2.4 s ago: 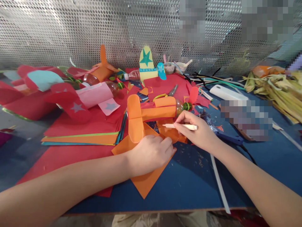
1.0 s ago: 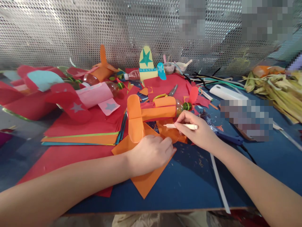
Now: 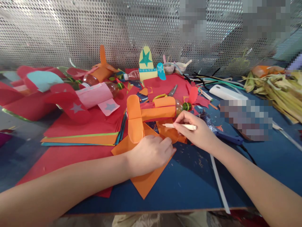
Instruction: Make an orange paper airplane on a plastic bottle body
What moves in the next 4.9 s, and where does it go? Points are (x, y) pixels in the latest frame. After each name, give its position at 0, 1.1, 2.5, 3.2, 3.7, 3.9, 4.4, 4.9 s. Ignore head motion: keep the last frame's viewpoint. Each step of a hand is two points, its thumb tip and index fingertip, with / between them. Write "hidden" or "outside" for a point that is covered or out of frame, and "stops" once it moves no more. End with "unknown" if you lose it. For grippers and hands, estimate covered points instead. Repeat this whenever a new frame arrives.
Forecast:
right hand: (174, 125)/(178, 127) (174, 125)/(179, 126) (178, 121)/(184, 126) stops

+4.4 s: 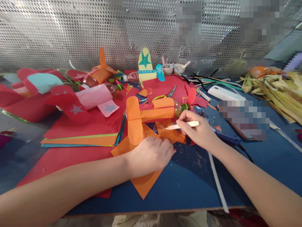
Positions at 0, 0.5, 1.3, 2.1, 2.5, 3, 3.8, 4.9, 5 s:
white marker pen: (183, 125) (184, 125) (183, 126) (182, 126) (182, 127) (182, 127) (182, 126) (190, 121) (191, 119)
right hand: (178, 121)/(184, 126) (178, 121)/(184, 126) (177, 122)/(184, 126) (176, 122)/(183, 127) (177, 123)/(183, 127) (177, 123)/(183, 127) (177, 123)/(183, 127) (192, 108)/(191, 119) (187, 110)/(190, 120)

